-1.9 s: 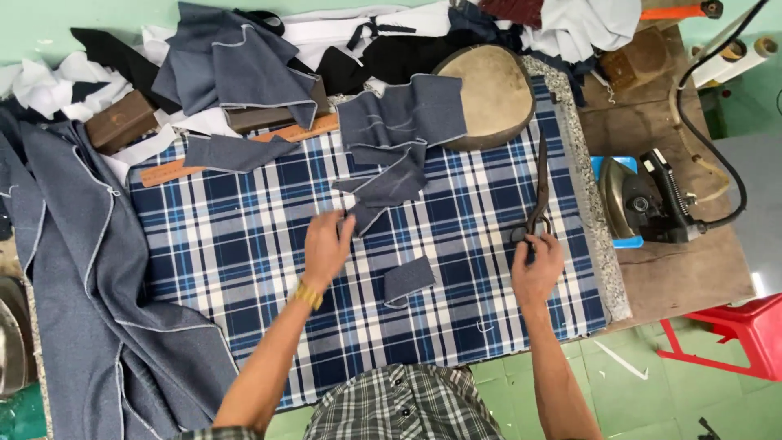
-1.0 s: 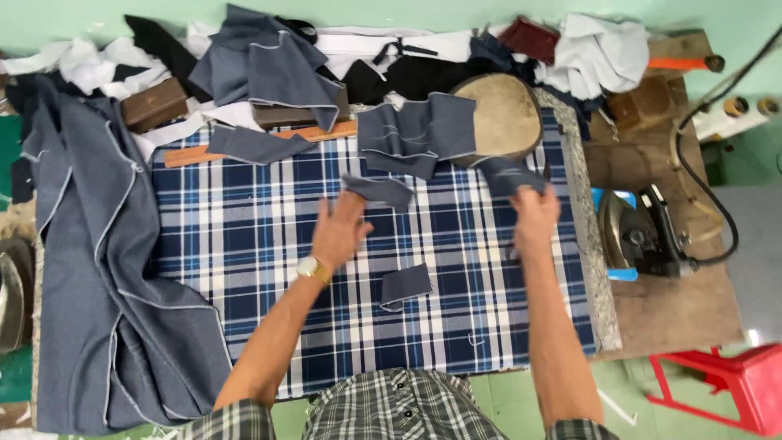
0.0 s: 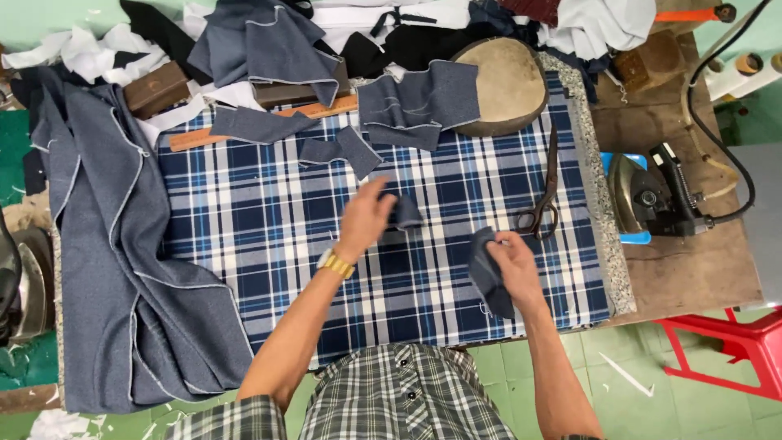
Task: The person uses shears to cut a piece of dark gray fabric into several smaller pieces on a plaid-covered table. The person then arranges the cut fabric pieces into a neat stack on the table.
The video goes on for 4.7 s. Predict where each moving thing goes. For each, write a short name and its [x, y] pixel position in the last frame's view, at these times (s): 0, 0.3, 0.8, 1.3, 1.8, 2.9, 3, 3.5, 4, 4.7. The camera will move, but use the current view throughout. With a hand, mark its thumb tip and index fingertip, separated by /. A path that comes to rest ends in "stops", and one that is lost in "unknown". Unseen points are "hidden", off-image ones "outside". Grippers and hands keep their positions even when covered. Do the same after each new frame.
gray fabric rectangle with chalk X: [489, 271] [419, 272] [428, 258] [432, 259] [427, 255] [437, 268] stops
gray fabric strip with rounded end: [404, 211] [402, 207] [402, 207] [402, 207] [402, 207] [414, 215] [416, 218] [411, 236] [451, 229] [442, 205]
left hand: [395, 198]/[391, 181] [392, 251]/[394, 245] [369, 251]/[361, 245] [423, 266]/[420, 252] [466, 277]/[459, 254] [403, 208]/[405, 212] [404, 209]/[408, 220] [418, 233]/[422, 230] [433, 241]/[435, 237] [410, 210]/[413, 207]
right hand: [486, 247]/[489, 243] [408, 259]/[408, 250] [457, 254]/[458, 241] [531, 310]/[532, 303] [521, 206]/[545, 189] [476, 247]/[481, 231] [462, 240]/[466, 223] [443, 229]/[440, 211] [473, 224]/[470, 221] [476, 206]/[474, 203]

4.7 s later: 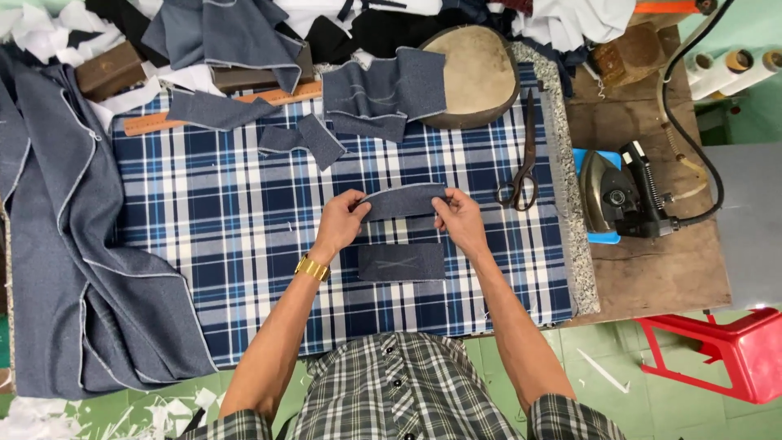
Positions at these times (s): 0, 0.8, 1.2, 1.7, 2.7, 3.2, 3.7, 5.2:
gray fabric rectangle with chalk X: [401, 262] [401, 262] [401, 262] [401, 262] [401, 262] [401, 262] [401, 262] [399, 280]
curved gray fabric strip: [280, 139] [280, 139] [280, 139] [278, 137] [232, 176] [195, 163] stops
tapered gray fabric strip: [219, 111] [219, 111] [219, 111] [219, 111] [219, 111] [224, 118] [205, 115] [360, 152]
left hand: [366, 206]/[370, 202] [377, 219]/[372, 197] [377, 225]/[366, 197] [301, 150]/[298, 144] [215, 163]/[221, 161] [208, 129]/[188, 122] [177, 126]/[171, 124] [373, 315]/[378, 288]
right hand: [436, 203]/[434, 200] [423, 216]/[422, 194] [409, 225]/[418, 199] [445, 222]/[449, 203] [405, 225]/[398, 222] [439, 240]/[434, 233] [434, 245]/[429, 238] [419, 300]/[419, 282]

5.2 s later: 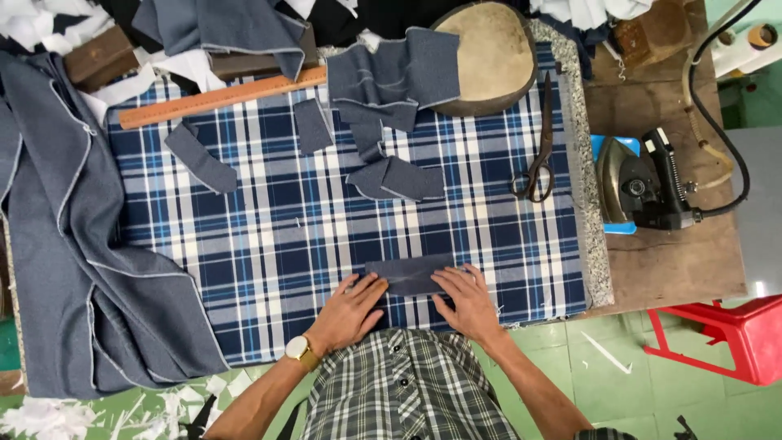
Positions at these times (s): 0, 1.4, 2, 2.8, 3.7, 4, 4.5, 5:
gray fabric rectangle with chalk X: [409, 275] [404, 234] stops
tapered gray fabric strip: [369, 147] [369, 147] [369, 147] [286, 131] [290, 129] [289, 128] [214, 122] [214, 122]
small folded gray fabric scrap: [313, 125] [313, 125] [313, 125] [272, 127] [289, 115] [292, 118] [237, 107] [237, 107]
left hand: [384, 312]/[389, 284] [351, 224]/[356, 239] [382, 205]/[375, 185] [286, 160]/[274, 151] [293, 143]/[264, 120] [279, 141]/[282, 140] [294, 124]/[287, 109] [349, 114]/[347, 112]
right hand: [431, 295]/[430, 277] [451, 216]/[453, 208] [425, 209]/[429, 188] [456, 220]/[458, 225] [493, 198]/[519, 181] [488, 185]/[516, 173] [411, 130]/[407, 113] [413, 128]/[410, 120]

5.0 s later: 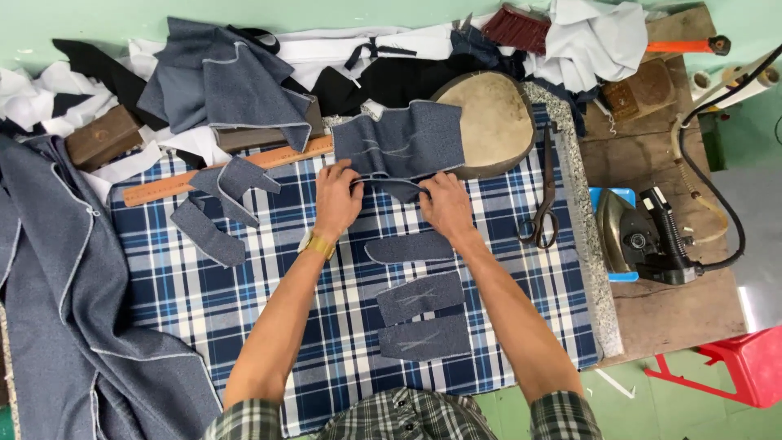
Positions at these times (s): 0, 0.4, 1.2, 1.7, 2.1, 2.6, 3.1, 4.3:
tapered gray fabric strip: [225, 196] [225, 196] [225, 196] [225, 196] [220, 197] [376, 261] [345, 248] [291, 159]
gray fabric strip with pointed end: [391, 188] [409, 203] [400, 214] stops
wide chalk-marked gray fabric panel: [398, 141] [398, 141] [399, 143] [353, 146] stops
left hand: [360, 182]/[357, 180] [372, 207]/[374, 206] [338, 203]/[327, 188] [270, 197]/[247, 186] [231, 200]/[220, 201] [350, 273]/[360, 271] [341, 248]/[343, 260] [328, 252]/[315, 236]
right hand: [423, 192]/[420, 184] [447, 196]/[447, 189] [442, 154]/[454, 145] [389, 185]/[389, 172] [473, 265]/[467, 257] [420, 267]/[379, 268] [422, 289]/[409, 284] [474, 333]/[463, 326]

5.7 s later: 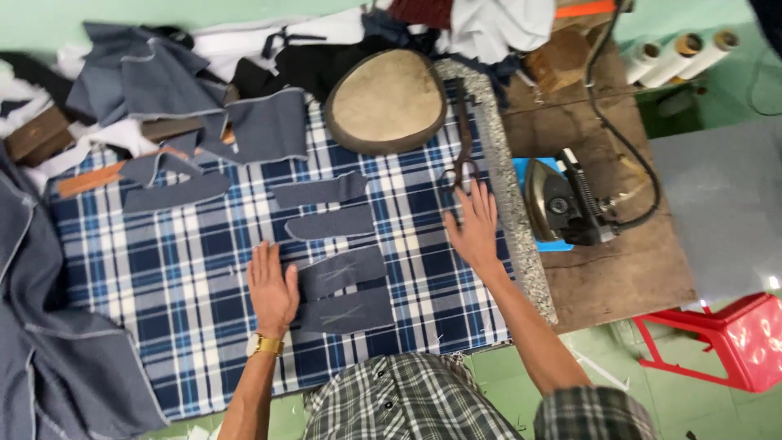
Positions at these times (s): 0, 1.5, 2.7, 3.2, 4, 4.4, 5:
curved gray fabric strip: [176, 193] [176, 193] [176, 193] [176, 193] [179, 195] [157, 198] [266, 166]
left hand: [294, 265]/[277, 246] [311, 325]/[311, 320] [322, 278]/[308, 241] [311, 228]/[291, 196] [197, 206]/[176, 190] [194, 182]/[193, 182] [316, 193]/[308, 171]
right hand: [445, 213]/[457, 189] [356, 323]/[365, 297] [347, 246]/[357, 221] [336, 203]/[357, 178] [395, 236]/[406, 216] [416, 280]/[426, 262] [406, 283]/[415, 266]

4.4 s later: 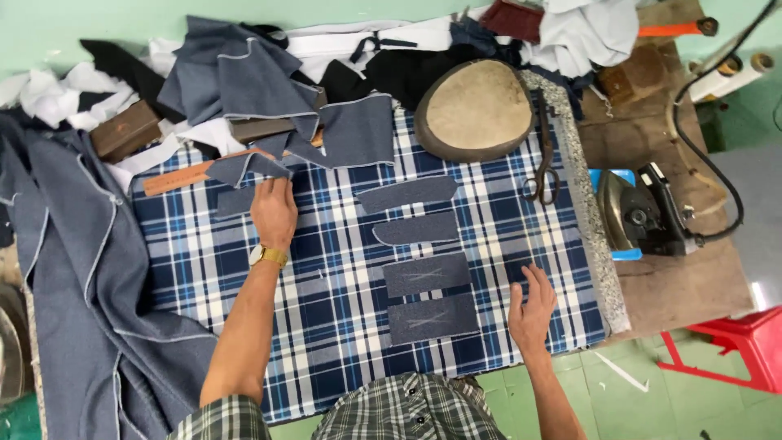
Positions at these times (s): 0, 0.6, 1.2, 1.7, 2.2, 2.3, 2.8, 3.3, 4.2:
curved gray fabric strip: [244, 198] [358, 169] [347, 161] stops
left hand: [288, 183]/[286, 183] [411, 198]/[402, 176] [408, 236]/[396, 211] [423, 253]/[405, 222] [415, 218]/[391, 192] [415, 224]/[391, 194] [407, 223]/[384, 193] [291, 215]/[259, 196] [253, 157]/[259, 151]
right hand: [515, 286]/[522, 269] [505, 289]/[510, 272] [499, 286]/[507, 270] [445, 275]/[449, 248] [429, 209]/[436, 179] [428, 212]/[440, 180] [442, 186]/[460, 153] [437, 147]/[461, 120] [476, 286]/[475, 274]

